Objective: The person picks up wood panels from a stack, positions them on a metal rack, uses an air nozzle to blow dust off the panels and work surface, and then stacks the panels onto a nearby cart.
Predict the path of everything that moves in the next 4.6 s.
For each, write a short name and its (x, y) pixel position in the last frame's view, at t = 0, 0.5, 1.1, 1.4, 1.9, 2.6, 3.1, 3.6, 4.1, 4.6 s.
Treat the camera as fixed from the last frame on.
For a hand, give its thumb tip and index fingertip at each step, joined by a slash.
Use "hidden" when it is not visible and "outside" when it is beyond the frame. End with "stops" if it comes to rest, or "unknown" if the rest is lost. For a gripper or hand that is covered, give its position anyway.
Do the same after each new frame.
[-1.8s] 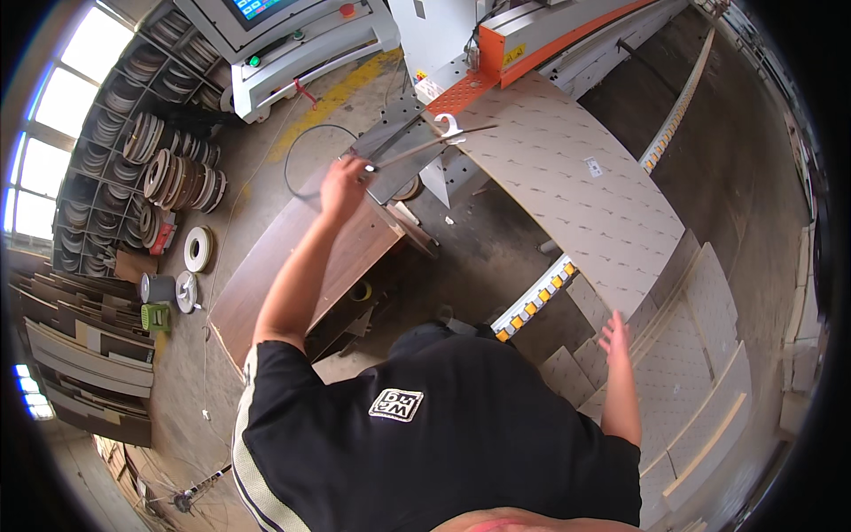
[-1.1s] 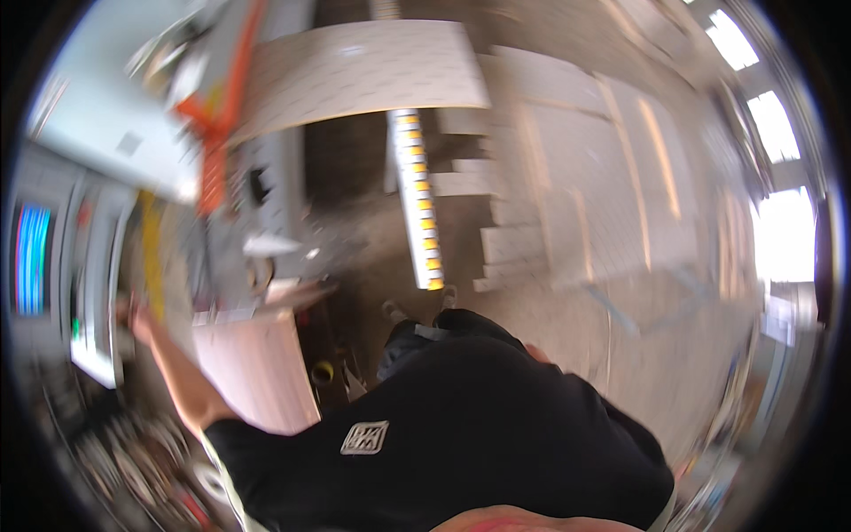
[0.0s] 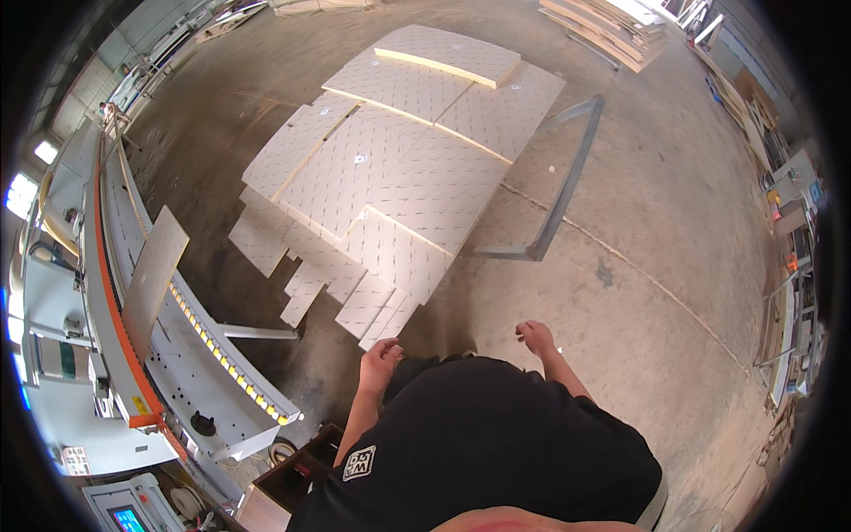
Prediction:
beige film-covered wood panel: (448, 51) (448, 51) (448, 51) (448, 51) (458, 57) (464, 75) (459, 95) (452, 99) (451, 104) (465, 83)
beige film-covered wood panel: hidden hidden hidden hidden (523, 38) hidden hidden hidden (496, 57) (496, 57)
left hand: (398, 347)/(397, 342) (443, 248)/(443, 248) (485, 131)/(481, 132) (490, 103)/(488, 107) (485, 89)/(484, 93) (471, 134)/(471, 139) (465, 174)/(450, 169) (452, 172)/(439, 169) (438, 170)/(443, 180) (479, 173)/(486, 180)
right hand: (521, 325)/(519, 331) (562, 204)/(567, 201) (580, 154)/(604, 160) (578, 154)/(601, 159) (576, 154)/(598, 158) (577, 155)/(599, 160) (578, 155)/(602, 159) (580, 155)/(604, 160) (582, 154)/(605, 158) (512, 162)/(513, 167)

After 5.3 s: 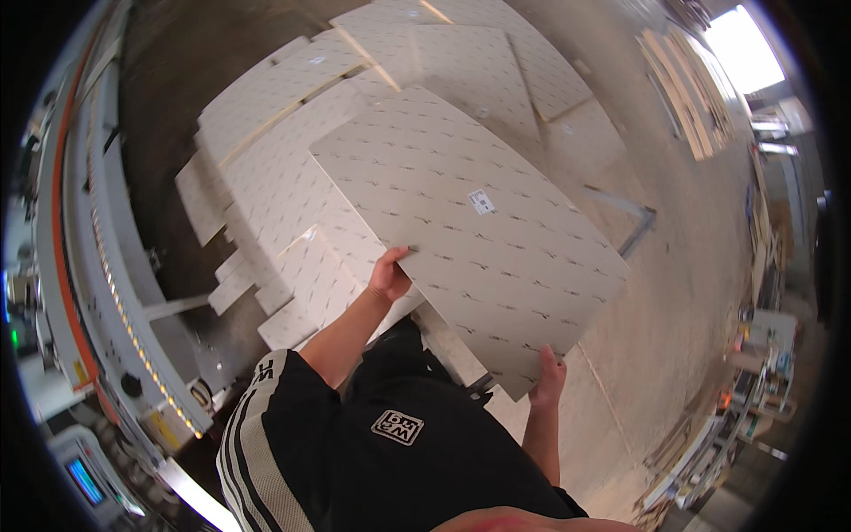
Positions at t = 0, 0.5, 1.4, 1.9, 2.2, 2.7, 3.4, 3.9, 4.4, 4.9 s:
air blow gun with long nozzle: hidden hidden (118, 484) (118, 484) (118, 484) (118, 484) (118, 484) (121, 490) (154, 487) (248, 485)
beige film-covered wood panel: (468, 223) (308, 388) (206, 438) (201, 427) (200, 425) (245, 375) (252, 374) (245, 376) (227, 391) (209, 406)
left hand: (403, 248)/(420, 242) (324, 439)/(325, 404) (225, 475)/(235, 476) (154, 423)/(155, 422) (150, 422)/(153, 421) (149, 438)/(150, 436) (143, 449)/(148, 449) (132, 473)/(134, 473) (184, 487)/(187, 494) (276, 482)/(271, 474)
right hand: (545, 347)/(542, 338) (515, 387)/(503, 378) (352, 381)/(369, 372) (339, 378)/(355, 363) (346, 376)/(367, 362) (353, 378)/(372, 363) (364, 372)/(376, 359) (353, 377)/(368, 364) (342, 383)/(351, 367) (358, 390)/(360, 392)

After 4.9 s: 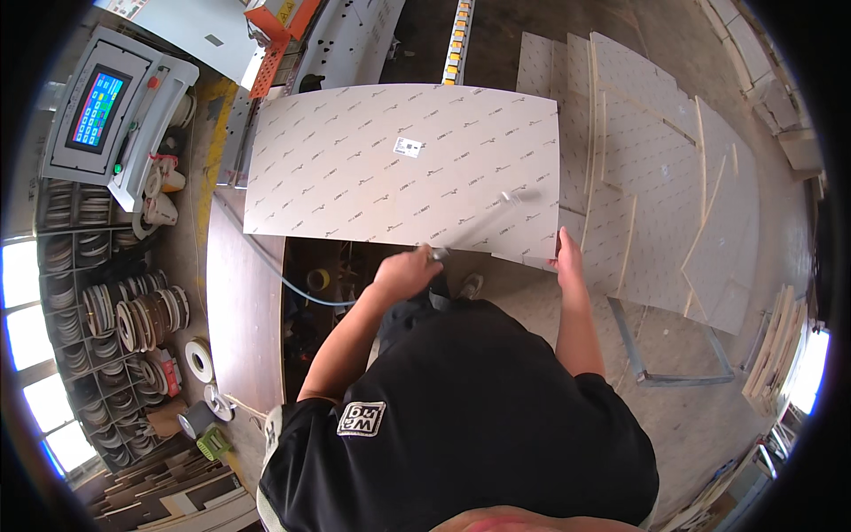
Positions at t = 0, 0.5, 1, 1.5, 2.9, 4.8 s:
air blow gun with long nozzle: (468, 227) (360, 260) (264, 297) (306, 312) (390, 277) (311, 240)
beige film-covered wood panel: (408, 162) (410, 164) (402, 163) (405, 164) (403, 162) (408, 139)
left hand: (430, 264)/(415, 258) (349, 307)/(340, 308) (285, 328)/(278, 334) (313, 348)/(305, 352) (390, 293)/(383, 295) (318, 259)/(312, 252)
right hand: (563, 228)/(551, 235) (552, 223)/(543, 227) (553, 219)/(545, 226) (554, 219)/(548, 223) (561, 210)/(552, 217) (552, 210)/(540, 207)

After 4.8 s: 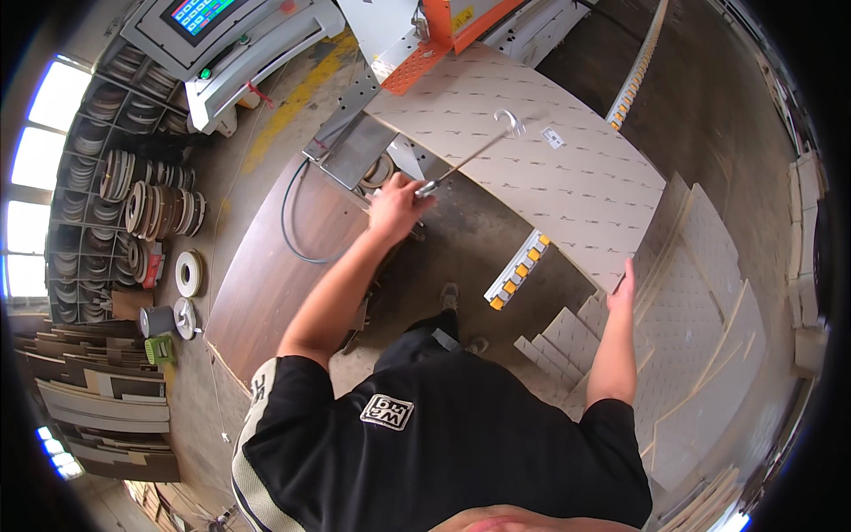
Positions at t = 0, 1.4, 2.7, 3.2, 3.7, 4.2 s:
beige film-covered wood panel: (532, 146) (581, 113) (581, 113) hidden hidden hidden
beige film-covered wood panel: (698, 406) (698, 406) (698, 406) (690, 443) (701, 472) (697, 482)
left hand: (427, 198)/(423, 190) (300, 171)/(296, 172) (609, 408)/(604, 408) (636, 410)/(626, 406) (639, 441)/(632, 442) (672, 415)/(669, 418)
right hand: (629, 258)/(616, 255) (511, 410)/(513, 408) (559, 481)/(551, 478) (574, 478)/(568, 476) (631, 460)/(628, 454) (640, 482)/(640, 478)

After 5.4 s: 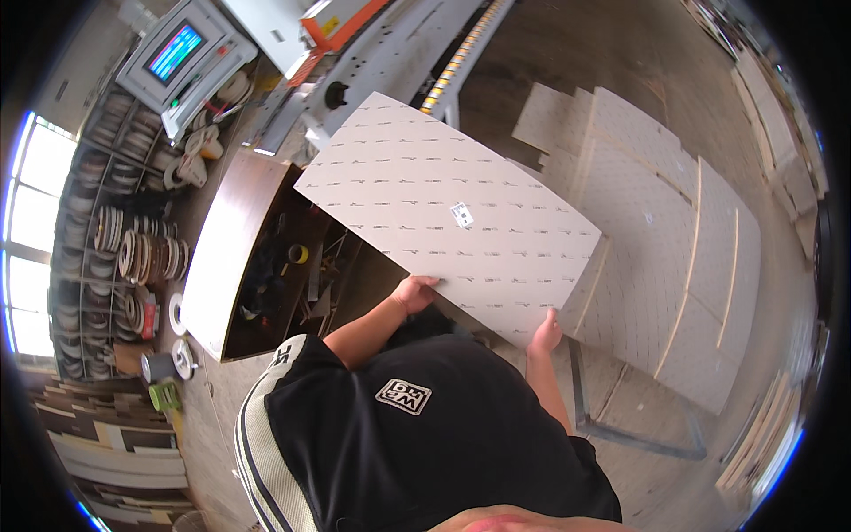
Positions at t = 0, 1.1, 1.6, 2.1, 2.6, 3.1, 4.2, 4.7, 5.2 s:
air blow gun with long nozzle: hidden (207, 144) (166, 162) (216, 187) (248, 205) (272, 171) (283, 173) (379, 175) (262, 206)
beige film-covered wood panel: (449, 217) (380, 170) (387, 173) (391, 167) (389, 165) (386, 162) (355, 149) (385, 157) (382, 158)
left hand: (436, 280)/(445, 267) (232, 132)/(231, 134) (179, 150)/(179, 154) (212, 211)/(207, 213) (247, 226)/(249, 240) (272, 199)/(275, 206) (280, 206)/(275, 212) (361, 206)/(357, 213) (268, 237)/(267, 246)
right hand: (555, 309)/(543, 315) (504, 220)/(505, 232) (509, 229)/(509, 240) (512, 226)/(513, 237) (507, 223)/(509, 234) (508, 219)/(518, 223) (398, 209)/(407, 199) (502, 236)/(506, 239) (497, 226)/(488, 233)

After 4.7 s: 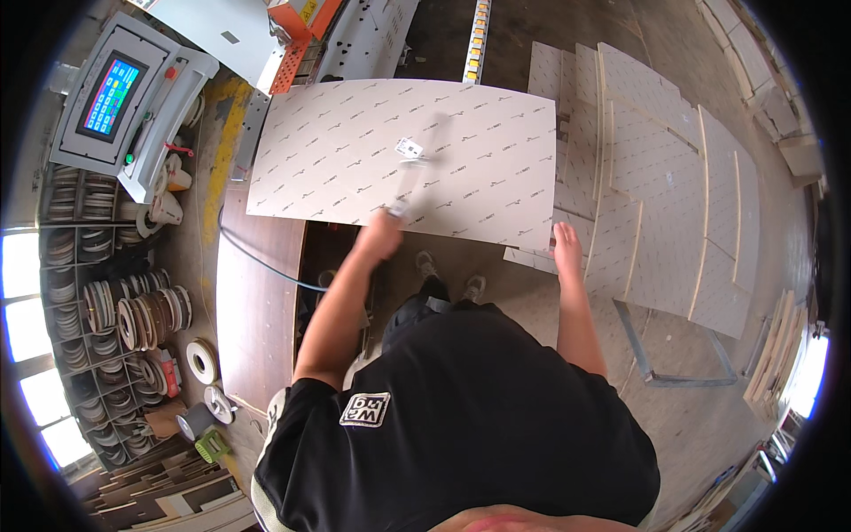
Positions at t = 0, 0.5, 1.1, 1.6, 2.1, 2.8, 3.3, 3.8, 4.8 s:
air blow gun with long nozzle: (407, 180) (271, 247) (252, 304) (431, 316) (249, 274) (343, 226) (307, 208) (313, 168) (165, 279)
beige film-covered wood panel: (408, 157) (406, 158) (396, 164) (402, 159) (403, 160) (403, 165) (398, 165) (406, 139) (425, 115)
left hand: (398, 222)/(393, 229) (294, 283)/(297, 293) (284, 331)/(281, 341) (393, 350)/(382, 341) (277, 286)/(282, 296) (350, 268)/(349, 272) (342, 232)/(339, 224) (346, 202)/(346, 193) (188, 259)/(184, 257)
right hand: (555, 224)/(556, 223) (550, 215)/(537, 220) (544, 212)/(537, 217) (546, 211)/(540, 219) (549, 205)/(542, 214) (548, 216)/(537, 225) (538, 215)/(528, 221) (536, 191)/(526, 196) (477, 309)/(479, 320)

